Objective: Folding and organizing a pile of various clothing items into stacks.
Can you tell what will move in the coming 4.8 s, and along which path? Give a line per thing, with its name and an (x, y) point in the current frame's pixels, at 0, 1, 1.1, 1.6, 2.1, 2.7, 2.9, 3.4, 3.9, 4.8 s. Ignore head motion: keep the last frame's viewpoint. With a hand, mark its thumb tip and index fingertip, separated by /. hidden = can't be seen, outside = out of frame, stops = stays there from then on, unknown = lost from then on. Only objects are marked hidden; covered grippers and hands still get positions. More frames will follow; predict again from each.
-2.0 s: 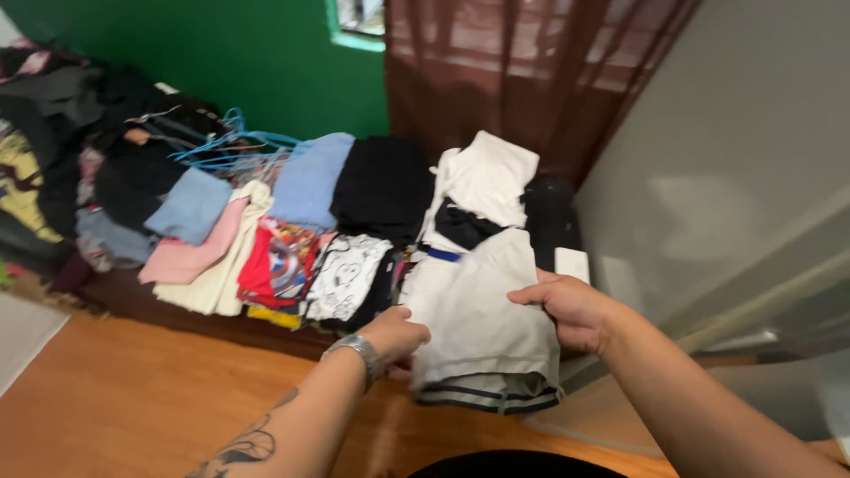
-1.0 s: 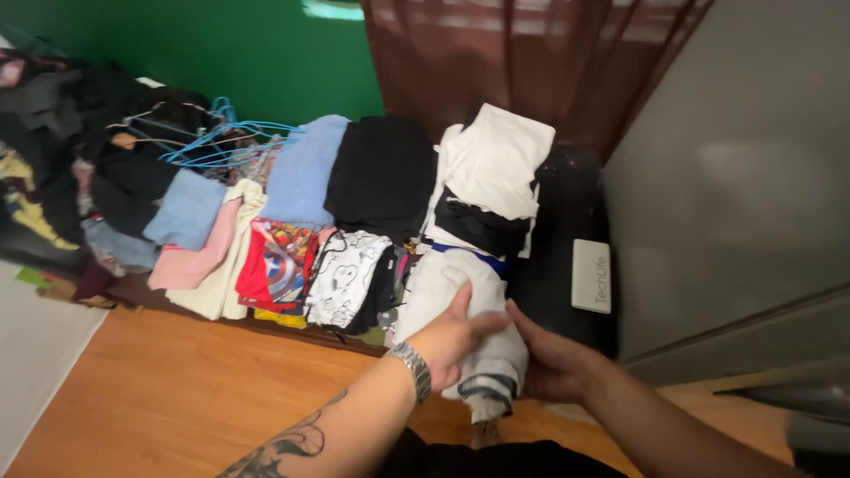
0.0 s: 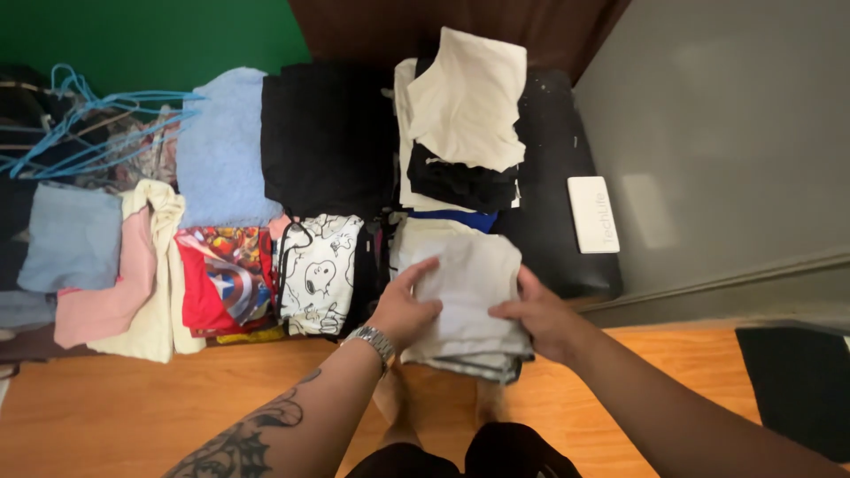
light gray shorts with dark stripes: (467, 303) (419, 313) stops
bundle of gray striped and black-teal clothes: outside outside outside outside outside outside outside outside outside (714, 113)
left hand: (440, 307)/(437, 262) (305, 378)/(309, 370) (252, 404)/(260, 395) outside outside outside outside outside outside (642, 90)/(666, 111)
right hand: (493, 310)/(490, 264) (341, 333)/(341, 315) (295, 353)/(298, 337) (57, 410)/(64, 392) outside outside outside outside outside (765, 201)/outside

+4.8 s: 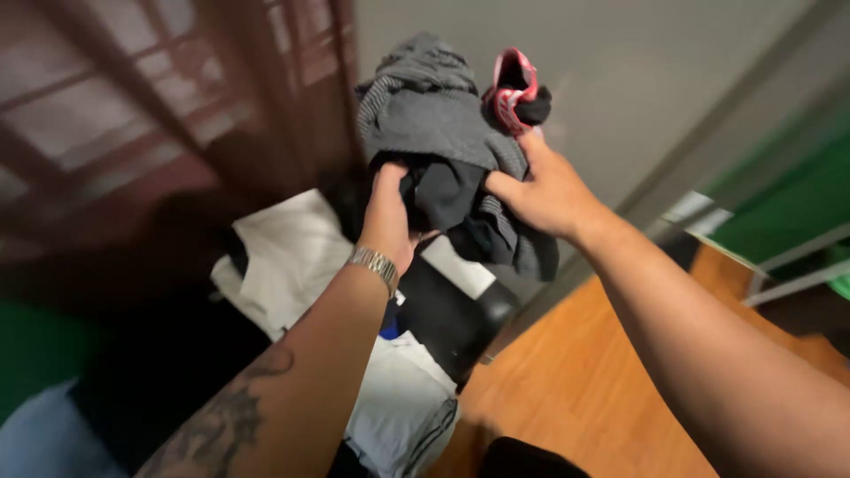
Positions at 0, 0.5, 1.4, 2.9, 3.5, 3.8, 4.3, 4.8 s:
black Supreme boxers with red waistband: (518, 96) (375, 162) (398, 104) (382, 336) (365, 430) (351, 399) (365, 399) (400, 405)
bundle of gray striped and black-teal clothes: (438, 153) (381, 212) (353, 252) stops
left hand: (395, 165)/(417, 163) (385, 210)/(379, 195) (369, 200)/(341, 188) (176, 407)/(157, 413) (168, 463)/(191, 462) (315, 416)/(321, 369) outside (264, 437)/(294, 440)
right hand: (491, 181)/(500, 118) (388, 178)/(392, 180) (392, 76)/(397, 69) (471, 237)/(452, 231) (445, 298)/(432, 307) (354, 387)/(323, 353) (449, 286)/(433, 287) (417, 283)/(410, 300)

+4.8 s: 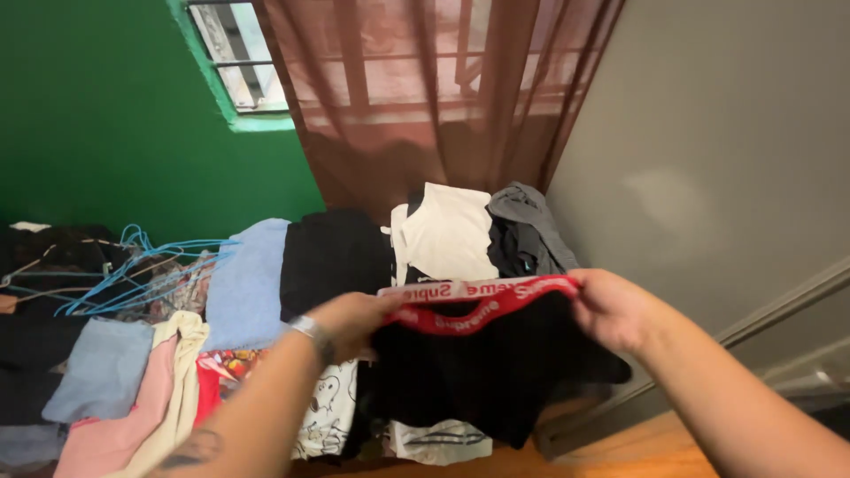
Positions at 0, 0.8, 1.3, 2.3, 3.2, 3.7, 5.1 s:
black Supreme boxers with red waistband: (485, 356) (419, 383) (344, 391) (328, 384) stops
bundle of gray striped and black-teal clothes: (529, 232) (529, 232) (529, 232) (538, 228) (40, 196) (112, 288) (112, 288)
left hand: (407, 292)/(416, 312) (407, 350)/(422, 341) (320, 368)/(287, 350) (458, 318)/(450, 316) (32, 211)/(41, 216) (333, 415)/(344, 420) outside/(344, 456)
right hand: (554, 283)/(540, 291) (456, 365)/(447, 350) (391, 339)/(394, 322) (570, 238)/(581, 216) (134, 223)/(141, 234) (447, 408)/(441, 416) (559, 450)/(514, 440)

